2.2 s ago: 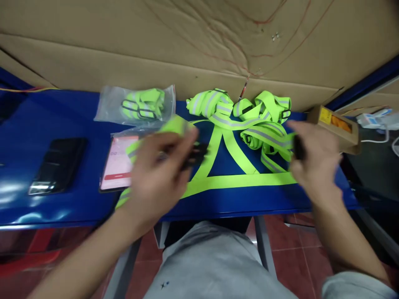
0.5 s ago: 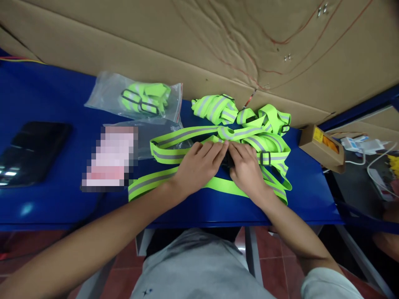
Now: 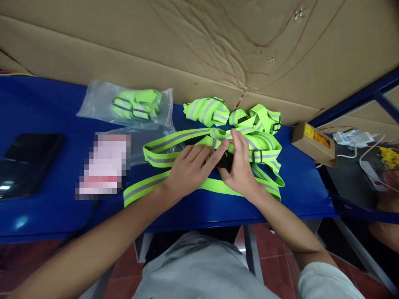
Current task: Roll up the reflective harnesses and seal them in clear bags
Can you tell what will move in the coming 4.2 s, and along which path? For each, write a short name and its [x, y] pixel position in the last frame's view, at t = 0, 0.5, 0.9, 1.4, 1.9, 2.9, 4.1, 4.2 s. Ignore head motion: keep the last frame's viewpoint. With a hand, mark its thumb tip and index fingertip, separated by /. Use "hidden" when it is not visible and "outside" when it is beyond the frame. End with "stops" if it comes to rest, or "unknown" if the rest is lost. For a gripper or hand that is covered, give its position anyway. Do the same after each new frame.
neon reflective harness with black buckle: [209, 158] [208, 157] [210, 164] [214, 167] [210, 176] [211, 161] [213, 167] [212, 168]
left hand: [208, 157]/[228, 142] [219, 178]/[217, 135] [216, 189]/[220, 140] [216, 189]/[222, 157] [178, 202]/[195, 189] [209, 152]/[205, 155] [224, 172]/[223, 158] [227, 178]/[228, 154]
right hand: [224, 162]/[233, 130] [227, 160]/[228, 141] [231, 164]/[238, 134] [249, 194]/[223, 165] [243, 177]/[222, 148] [221, 165]/[218, 146] [224, 165]/[211, 151] [220, 168]/[207, 150]

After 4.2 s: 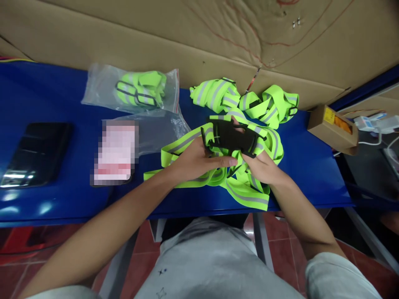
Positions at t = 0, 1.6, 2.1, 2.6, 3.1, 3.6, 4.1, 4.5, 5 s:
neon reflective harness with black buckle: [226, 155] [280, 108] [224, 149] [209, 145] [216, 136] [217, 127] [214, 127] [215, 123] [214, 121]
left hand: [243, 166]/[243, 140] [291, 175]/[285, 157] [240, 139]/[237, 136] unknown
right hand: [234, 155]/[219, 136] [311, 106]/[317, 67] [227, 114]/[214, 101] [218, 123]/[201, 105] [216, 114]/[219, 107] [232, 103]/[216, 87] [231, 109]/[217, 89] [222, 121]/[217, 88] [241, 121]/[200, 111]

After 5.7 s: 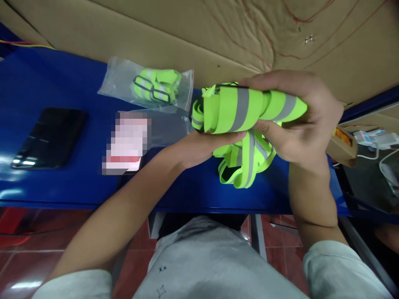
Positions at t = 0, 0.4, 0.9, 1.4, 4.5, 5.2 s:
neon reflective harness with black buckle: [243, 112] [247, 101] [244, 108] [231, 126] hidden [224, 102]
left hand: [249, 130]/[252, 112] [249, 125]/[247, 103] [251, 134]/[250, 108] [238, 116]/[244, 109] unknown
right hand: [252, 123]/[246, 84] [266, 109]/[260, 72] [250, 129]/[247, 79] [258, 120]/[223, 109] [249, 126]/[239, 77] [236, 110]/[220, 91]

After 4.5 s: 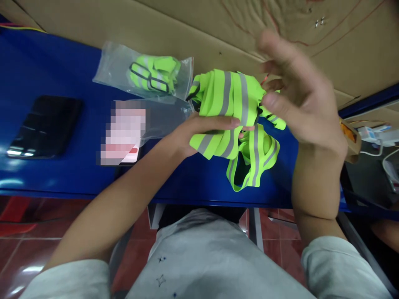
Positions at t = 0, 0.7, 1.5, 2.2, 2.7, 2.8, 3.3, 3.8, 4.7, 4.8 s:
neon reflective harness with black buckle: hidden [225, 91] [232, 103] [274, 130] [271, 128] [266, 127] [248, 132] [248, 137] [238, 138] [238, 135]
clear zip bag: [163, 119] [163, 119] [163, 119] [187, 135] [209, 132] [216, 126] [218, 130] [230, 131] [221, 134] [223, 132]
right hand: [250, 115]/[241, 59] [237, 99]/[220, 79] [243, 100]/[237, 96] [286, 127]/[277, 127] [278, 125]/[272, 127] [273, 122]/[267, 123] [246, 129]/[248, 121] [256, 124]/[253, 123] [243, 137]/[243, 122] [246, 139]/[246, 125]

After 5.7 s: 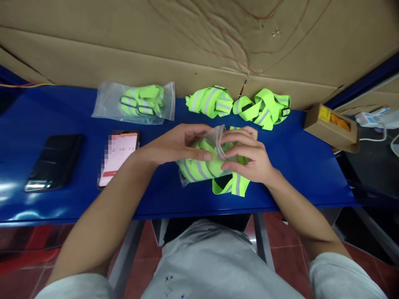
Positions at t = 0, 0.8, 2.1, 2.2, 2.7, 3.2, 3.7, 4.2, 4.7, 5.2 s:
neon reflective harness with black buckle: [203, 162] [189, 154] [196, 156] [196, 157] [196, 161] [200, 166] [202, 169] [204, 174] [203, 178] [198, 189]
clear zip bag: [202, 158] [188, 149] [195, 151] [196, 151] [196, 155] [200, 159] [202, 162] [204, 168] [203, 173] [200, 184]
left hand: [214, 158]/[218, 140] [191, 119]/[184, 113] [197, 117]/[206, 127] [201, 121]/[207, 129] [206, 127]/[210, 133] [213, 134]/[217, 139] [217, 139]/[221, 141] [223, 146]/[224, 141] [227, 151]/[227, 141] [230, 163]/[232, 153]
right hand: [218, 168]/[221, 162] [220, 145]/[226, 144] [226, 134]/[230, 140] [226, 135]/[230, 140] [224, 138]/[228, 142] [226, 143]/[229, 147] [226, 148]/[228, 148] [224, 149]/[226, 151] [217, 150]/[222, 152] [214, 153]/[218, 153]

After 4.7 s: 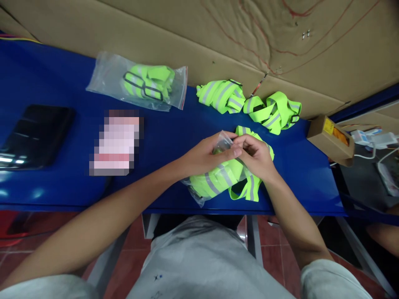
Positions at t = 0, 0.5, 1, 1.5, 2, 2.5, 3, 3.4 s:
neon reflective harness with black buckle: [215, 176] [209, 188] [210, 180] [196, 123] stops
clear zip bag: [215, 170] [211, 182] [211, 175] [195, 121] stops
neon reflective harness with black buckle: [251, 173] [251, 173] [251, 173] [251, 173] [264, 172] [339, 183] [245, 159] [234, 153]
left hand: [244, 151]/[240, 140] [245, 164]/[244, 153] [237, 166]/[237, 159] [211, 99]/[191, 64] [247, 175]/[264, 163] [276, 130]/[284, 127] unknown
right hand: [231, 148]/[234, 151] [228, 151]/[230, 152] [233, 146]/[232, 147] [283, 139]/[278, 135] [262, 178]/[261, 163] [325, 183]/[289, 147] [240, 163]/[238, 159] [245, 161]/[246, 150]

